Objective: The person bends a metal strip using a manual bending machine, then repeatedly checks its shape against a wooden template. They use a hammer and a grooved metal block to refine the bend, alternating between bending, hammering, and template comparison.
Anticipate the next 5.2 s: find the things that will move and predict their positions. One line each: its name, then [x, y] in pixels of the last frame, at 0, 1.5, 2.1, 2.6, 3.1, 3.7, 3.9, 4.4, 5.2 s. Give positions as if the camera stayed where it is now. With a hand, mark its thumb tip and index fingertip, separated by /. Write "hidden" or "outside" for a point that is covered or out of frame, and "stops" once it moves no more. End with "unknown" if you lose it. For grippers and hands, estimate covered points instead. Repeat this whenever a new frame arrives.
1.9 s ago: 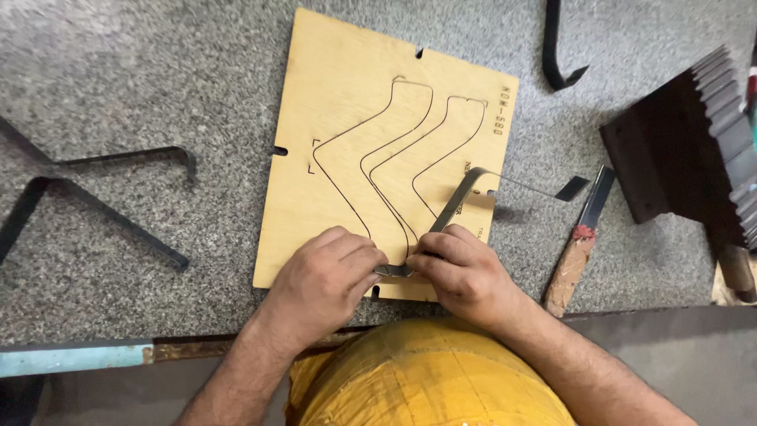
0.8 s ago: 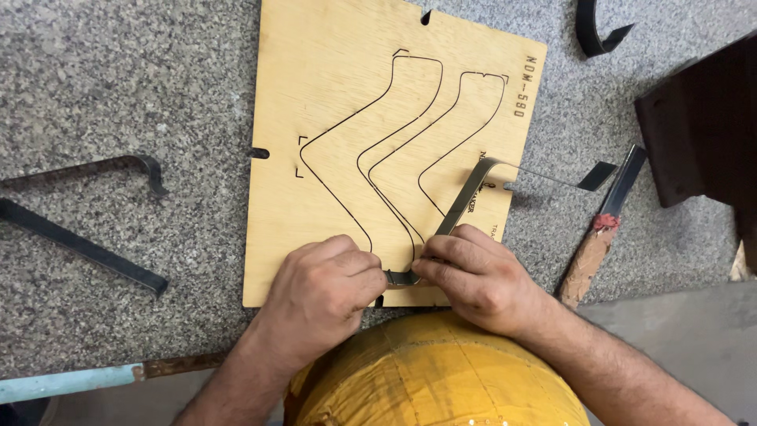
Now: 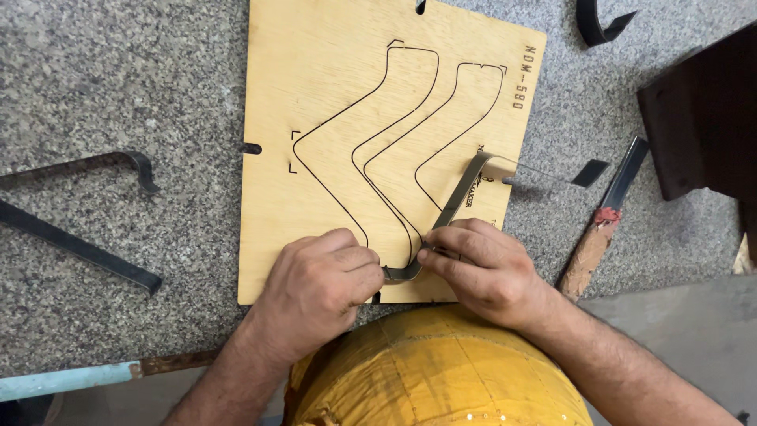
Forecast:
bent steel strip with notched end: [475, 166] outside outside outside outside outside outside outside outside
long metal lever of the bending machine: hidden hidden outside [734, 347] [748, 370] [754, 368] [749, 369] outside hidden
left hand: [366, 281]/[364, 288] outside outside outside outside outside outside outside outside
right hand: [437, 264]/[423, 252] outside outside [740, 362]/[745, 372] [751, 366]/outside [756, 365]/[754, 374] [751, 366]/[749, 373] outside/[751, 351] outside

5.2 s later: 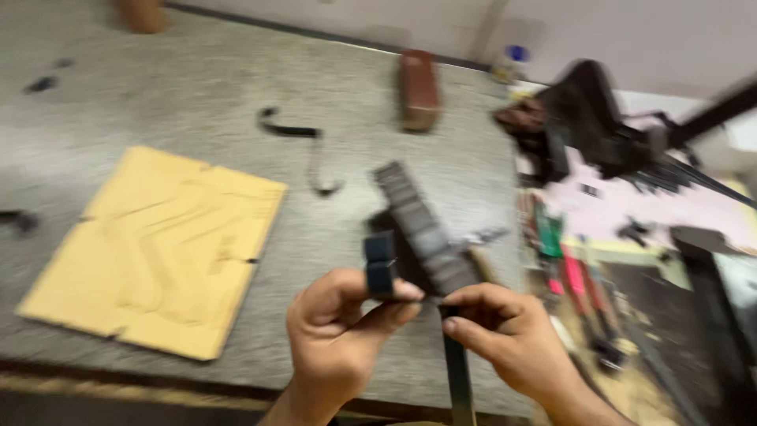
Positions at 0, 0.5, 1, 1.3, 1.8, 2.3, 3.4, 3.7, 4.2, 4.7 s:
bent steel strip with notched end: [452, 337] [234, 300] [225, 264] [221, 253] [223, 246] [219, 246] [213, 251] [216, 250] [216, 249] [224, 249]
left hand: [413, 313]/[401, 297] [157, 370]/[163, 356] [161, 330]/[155, 324] [160, 319]/[155, 308] [155, 319]/[160, 307] [155, 317]/[159, 310] [153, 313]/[147, 316] [154, 313]/[148, 317] [156, 312]/[151, 316] [162, 311]/[163, 306]
right hand: [449, 326]/[447, 306] [253, 299]/[248, 291] [204, 316]/[186, 303] [217, 310]/[192, 301] [202, 305]/[195, 297] [199, 303]/[193, 297] [209, 307]/[196, 301] [211, 304]/[196, 302] [207, 302]/[194, 301] [201, 303]/[195, 295]

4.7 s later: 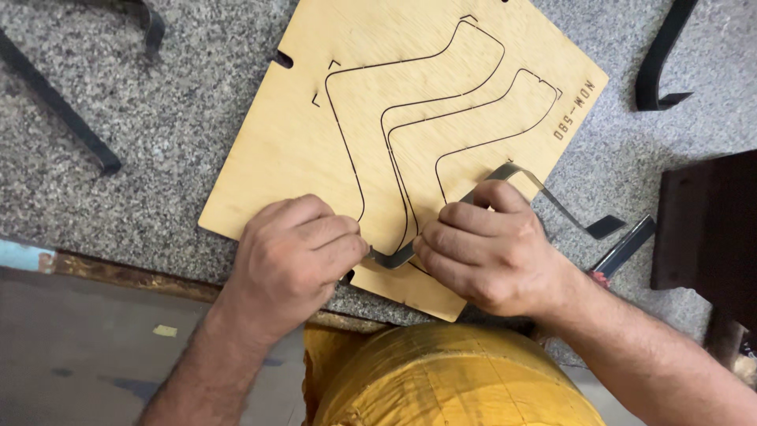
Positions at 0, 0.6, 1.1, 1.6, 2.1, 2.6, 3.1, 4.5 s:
bent steel strip with notched end: [498, 175] [499, 167] [505, 181] [501, 178] [497, 175] [496, 176] [501, 178] outside
grooved metal block: [712, 231] [712, 231] [712, 231] [712, 231] [712, 231] [712, 231] [712, 231] outside
left hand: [351, 251]/[359, 248] [358, 251]/[363, 244] [340, 249]/[353, 213] [335, 246]/[350, 221] [336, 245]/[351, 222] [336, 243]/[352, 223] [336, 242]/[350, 221] outside/[743, 246]
right hand: [433, 262]/[421, 243] [434, 261]/[421, 242] [450, 273]/[427, 252] [449, 249]/[426, 250] [446, 241]/[424, 251] [446, 239]/[423, 249] [447, 244]/[425, 252] outside

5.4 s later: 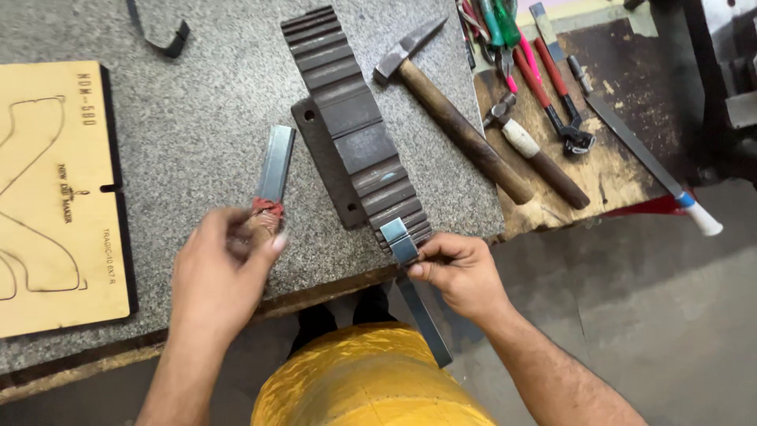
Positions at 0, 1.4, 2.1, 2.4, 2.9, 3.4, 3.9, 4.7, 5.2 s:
bent steel strip with notched end: [412, 296] [394, 288] [385, 310] [381, 322] [387, 286] [388, 276] [389, 284] [399, 300] [458, 293]
flat steel blade with taped handle: [266, 213] [332, 274] [352, 276] [350, 279] [336, 271] [342, 263] [342, 268] [341, 277] [248, 225]
cross-peen hammer with wooden handle: [452, 118] [452, 118] [454, 135] [458, 158] [522, 259] [475, 267] [511, 255] [478, 190] [478, 190]
left hand: [286, 238]/[244, 211] [328, 305]/[318, 286] [327, 292]/[317, 288] [326, 290]/[319, 284] [306, 286]/[299, 283] [322, 279]/[307, 275] [308, 285]/[305, 277] [327, 293]/[322, 284] [276, 238]/[230, 229]
right hand: [412, 270]/[415, 262] [402, 264]/[402, 259] [468, 176]/[486, 143] [451, 177]/[462, 142] [507, 322]/[534, 243] [495, 327]/[490, 265] [510, 321]/[527, 247] [406, 284]/[401, 269] [467, 298]/[470, 286]

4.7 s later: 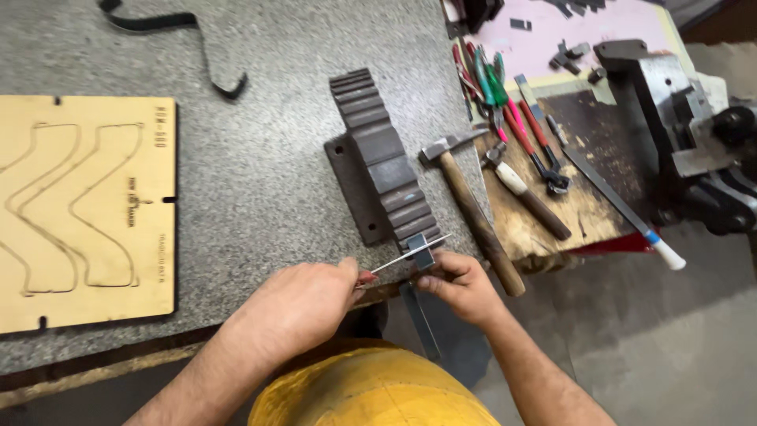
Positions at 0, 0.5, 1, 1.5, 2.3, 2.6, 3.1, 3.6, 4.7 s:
bent steel strip with notched end: [413, 302] [470, 290] [333, 333] [159, 349] [151, 262] [133, 191] [87, 180] [102, 167] [121, 167]
grooved metal block: [381, 163] [381, 163] [403, 173] [396, 139] [434, 99] stops
flat steel blade with taped handle: [367, 276] [281, 229] [296, 209] stops
left hand: [355, 289]/[349, 282] [305, 242]/[262, 234] [322, 307]/[324, 298] [29, 411]/[22, 410] [72, 338]/[51, 316] [36, 315]/[14, 285] [35, 288]/[33, 274] [42, 280]/[32, 267] [54, 276]/[51, 262]
right hand: [420, 286]/[415, 273] [478, 294]/[481, 283] [378, 275]/[395, 225] [392, 190]/[407, 129] [146, 253]/[134, 274] [149, 220]/[141, 224] [102, 261]/[79, 248] [113, 251]/[84, 241] [119, 250]/[94, 236]

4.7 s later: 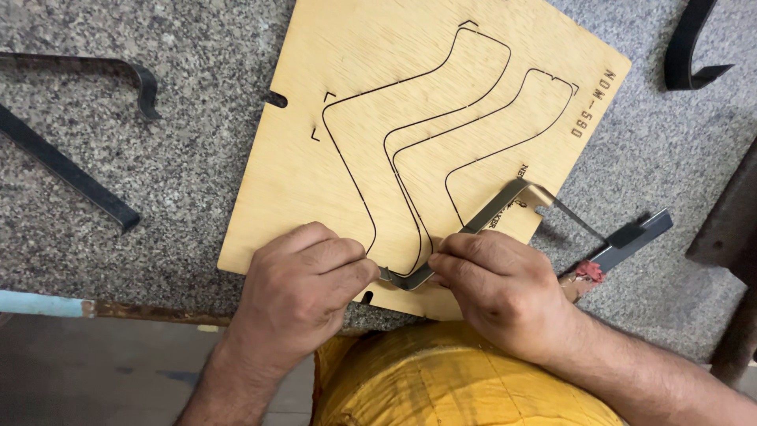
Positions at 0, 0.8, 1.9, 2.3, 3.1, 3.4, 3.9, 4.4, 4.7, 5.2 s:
bent steel strip with notched end: [511, 192] [508, 185] [501, 203] [502, 205] [501, 202] [508, 212] [637, 367] outside outside outside
cross-peen hammer with wooden handle: [736, 335] [736, 335] [736, 335] [736, 335] [736, 335] [736, 335] [736, 335] [736, 335] [718, 331] outside
left hand: [361, 277]/[374, 267] [360, 276]/[373, 272] [337, 277]/[359, 269] [333, 273]/[357, 265] [334, 270]/[358, 262] [337, 279]/[356, 267] outside/[502, 395] outside/[721, 420] outside outside
right hand: [441, 279]/[434, 260] [441, 277]/[434, 258] [432, 278]/[430, 265] [432, 276]/[430, 266] [434, 275]/[430, 265] [433, 283]/[430, 274] outside outside [703, 371]/[753, 366] outside/[741, 418]

